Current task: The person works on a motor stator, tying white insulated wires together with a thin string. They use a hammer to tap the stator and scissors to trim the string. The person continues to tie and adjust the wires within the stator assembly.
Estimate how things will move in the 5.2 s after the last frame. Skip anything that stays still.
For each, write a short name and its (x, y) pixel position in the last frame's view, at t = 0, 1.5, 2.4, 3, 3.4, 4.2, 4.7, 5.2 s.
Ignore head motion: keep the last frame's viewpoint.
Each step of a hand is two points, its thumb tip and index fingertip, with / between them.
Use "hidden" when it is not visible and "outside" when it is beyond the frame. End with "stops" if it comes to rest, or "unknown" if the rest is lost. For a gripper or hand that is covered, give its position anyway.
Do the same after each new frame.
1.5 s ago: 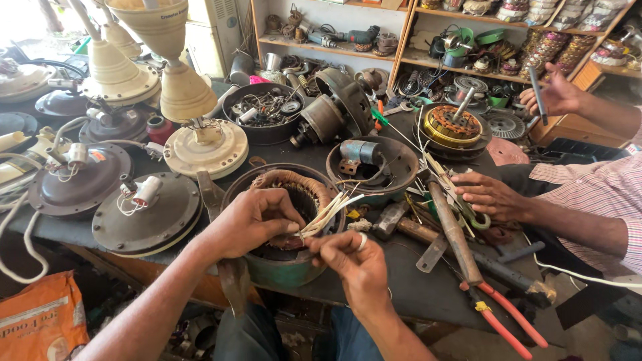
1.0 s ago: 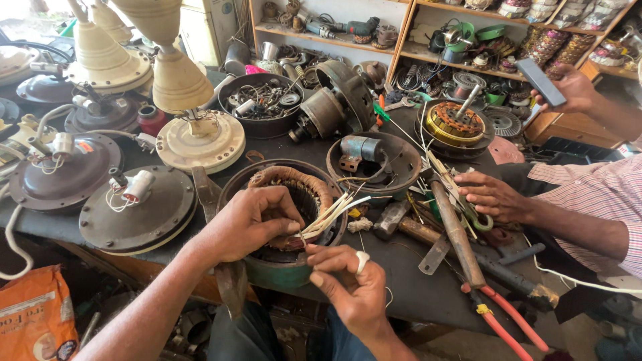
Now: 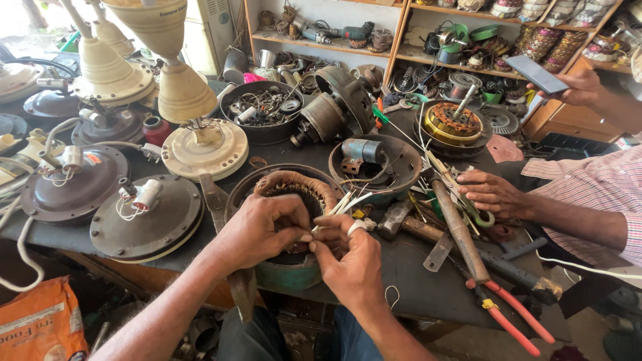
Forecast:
green-handled scissors: (469, 204) (469, 204) (469, 204) (469, 204) (460, 199) (486, 200) (337, 321) (295, 303)
bunch of white insulated wires: (341, 207) (332, 217) (330, 214) (328, 211) (332, 215) (329, 215) (334, 218) (340, 216)
left hand: (302, 234)/(301, 229) (285, 220)/(294, 211) (299, 211)/(302, 213) (298, 251)/(308, 233) (302, 248)/(312, 236) (298, 243)/(295, 236) (306, 243)/(302, 234) (309, 251)/(309, 235)
right hand: (314, 242)/(317, 225) (330, 258)/(324, 251) (316, 248)/(316, 246) (330, 243)/(332, 241) (470, 211)/(479, 207) (497, 230)/(484, 227) (447, 289)/(429, 267) (481, 194)/(465, 184)

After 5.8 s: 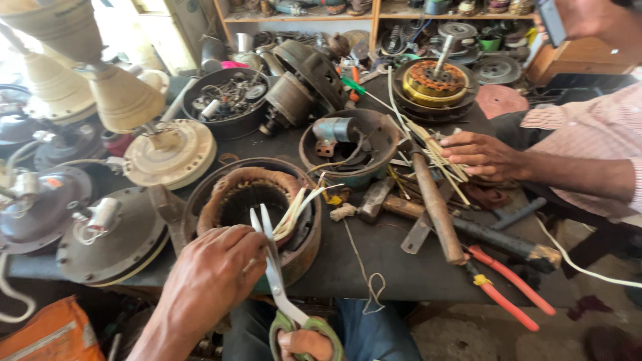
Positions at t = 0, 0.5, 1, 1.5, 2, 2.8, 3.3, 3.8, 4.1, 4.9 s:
green-handled scissors: (281, 296) (273, 288) (435, 188) (407, 156) (396, 156) stops
bunch of white insulated wires: (292, 213) (289, 209) (292, 212) (289, 208) (278, 211) (242, 222) (245, 211) (263, 206) (261, 215) (261, 215)
length of thin white string: (371, 282) (371, 282) (371, 282) (371, 282) (371, 282) (371, 282) (371, 282) (371, 282) (371, 282) (359, 310)
left hand: (263, 264)/(262, 244) (260, 262)/(257, 243) (224, 207)/(228, 194) (282, 241)/(265, 212) (279, 232)/(270, 227) (268, 225)/(266, 223) (269, 222)/(264, 217) (272, 227)/(266, 199) (264, 248)/(233, 216) (345, 332)/(352, 330)
right hand: (475, 148)/(452, 152) (474, 159)/(448, 158) (415, 217)/(460, 206) (429, 178)/(441, 149) (306, 239)/(297, 215) (287, 238)/(281, 228) (292, 238)/(280, 230) (307, 238)/(291, 216) (396, 227)/(388, 211) (379, 268)/(376, 264)

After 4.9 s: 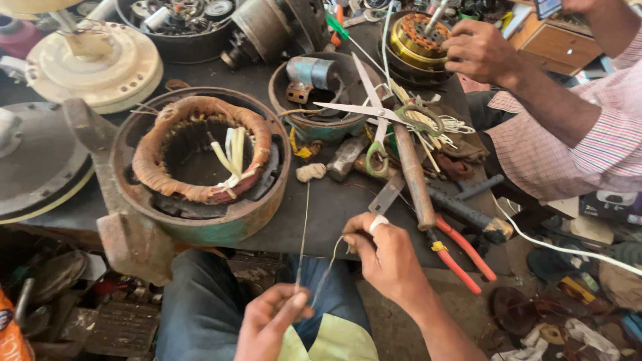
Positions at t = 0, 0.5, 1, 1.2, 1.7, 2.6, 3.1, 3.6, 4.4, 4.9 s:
length of thin white string: (319, 276) (275, 258) (288, 227) (294, 222) (296, 217) hidden hidden (296, 306) (312, 308) (314, 305)
left hand: (301, 296)/(307, 293) (258, 304)/(268, 297) (296, 250)/(282, 229) (295, 235)/(291, 228) (295, 226)/(291, 209) (300, 230)/(297, 226) (211, 261)/(224, 248) (239, 349)/(249, 330) (303, 311)/(312, 312) (300, 314)/(309, 310)
right hand: (347, 236)/(345, 232) (309, 211)/(293, 200) (305, 214)/(299, 210) (309, 214)/(301, 210) (307, 215)/(299, 210) (308, 204)/(301, 193) (286, 313)/(276, 283) (331, 296)/(323, 289) (323, 303)/(318, 292) (325, 304)/(323, 299)

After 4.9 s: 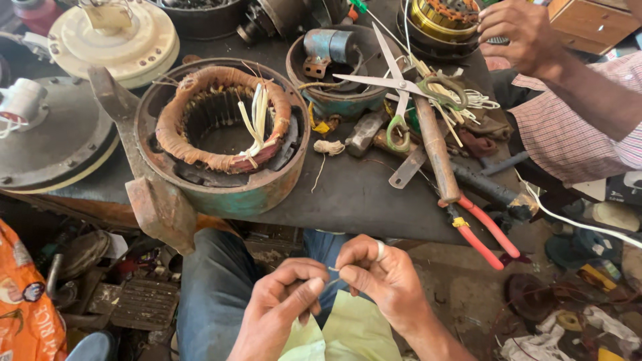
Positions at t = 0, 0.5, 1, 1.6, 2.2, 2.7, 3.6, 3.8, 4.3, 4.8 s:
length of thin white string: (332, 275) (320, 271) (327, 274) hidden hidden hidden (349, 328) (340, 330) (340, 313) (342, 300)
short thin copper wire needle: hidden hidden hidden hidden hidden hidden (334, 290) (325, 292) (315, 266) (328, 274)
left hand: (317, 284)/(325, 280) (310, 274)/(319, 269) (318, 280)/(324, 283) (350, 272)/(352, 265) (389, 182)/(397, 163) (385, 207)/(383, 197) (329, 297)/(320, 291) (320, 300)/(313, 293) (302, 278)/(298, 273) (315, 284)/(317, 275)
right hand: (342, 275)/(340, 270) (329, 276)/(331, 273) (331, 286)/(326, 268) (365, 264)/(367, 262) (410, 249)/(429, 249) (399, 244)/(401, 239) (342, 285)/(340, 286) (336, 288)/(335, 288) (329, 289)/(336, 243) (335, 284)/(346, 237)

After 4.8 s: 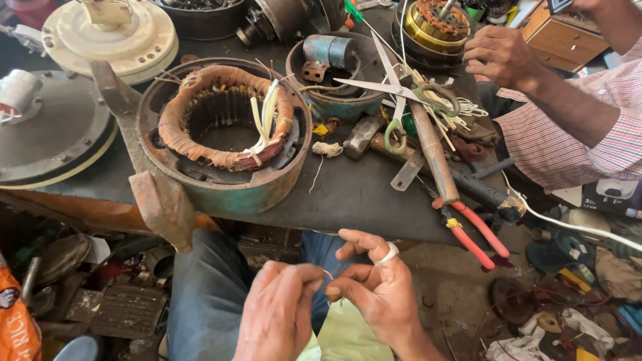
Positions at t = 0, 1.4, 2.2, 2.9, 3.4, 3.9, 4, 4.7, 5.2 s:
length of thin white string: (340, 301) hidden (352, 304) (322, 293) (343, 298) (342, 287) (342, 283) (356, 329) (347, 265)
short thin copper wire needle: (328, 274) hidden (341, 278) (309, 292) (325, 295) (336, 286) (335, 283) hidden hidden
left hand: (314, 285)/(317, 275) (304, 306)/(334, 303) (323, 297)/(328, 282) (312, 309)/(311, 293) (326, 301)/(327, 280) (334, 298)/(341, 257) (334, 294)/(340, 255) (333, 298)/(346, 239) (328, 297)/(336, 281)
right hand: (333, 286)/(344, 238) (341, 295)/(337, 290) (356, 267)/(352, 265) (331, 299)/(329, 273) (358, 293)/(366, 289) (350, 286)/(360, 282) (348, 287)/(359, 283) (344, 287)/(338, 278) (347, 285)/(350, 272)

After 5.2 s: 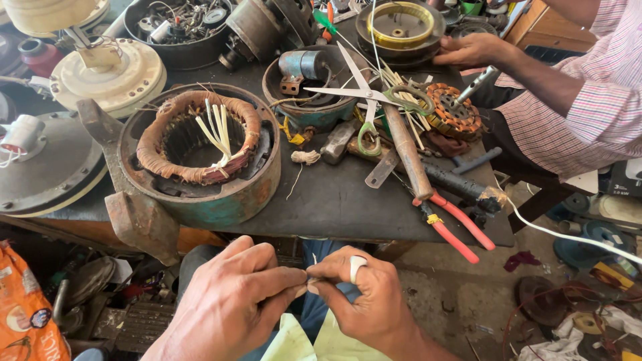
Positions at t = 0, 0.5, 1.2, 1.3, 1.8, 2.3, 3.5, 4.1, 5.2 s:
length of thin white string: (313, 265) (306, 329) (314, 308) (316, 312) hidden hidden (340, 267) hidden hidden
short thin copper wire needle: hidden hidden (301, 279) (304, 278) hidden hidden (277, 232) hidden hidden
left hand: (295, 296)/(303, 280) (288, 300)/(292, 282) (287, 295)/(293, 276) (293, 296)/(298, 276) (274, 304)/(285, 294) (258, 301)/(253, 300) (240, 230)/(248, 218) (186, 140)/(194, 127) (217, 162)/(216, 162)
right hand: (315, 284)/(315, 271) (303, 314)/(299, 254) (313, 278)/(316, 271) (313, 279)/(317, 273) (315, 286)/(320, 281) (274, 309)/(281, 296) (305, 228)/(303, 226) (281, 168)/(273, 161) (269, 176)/(257, 166)

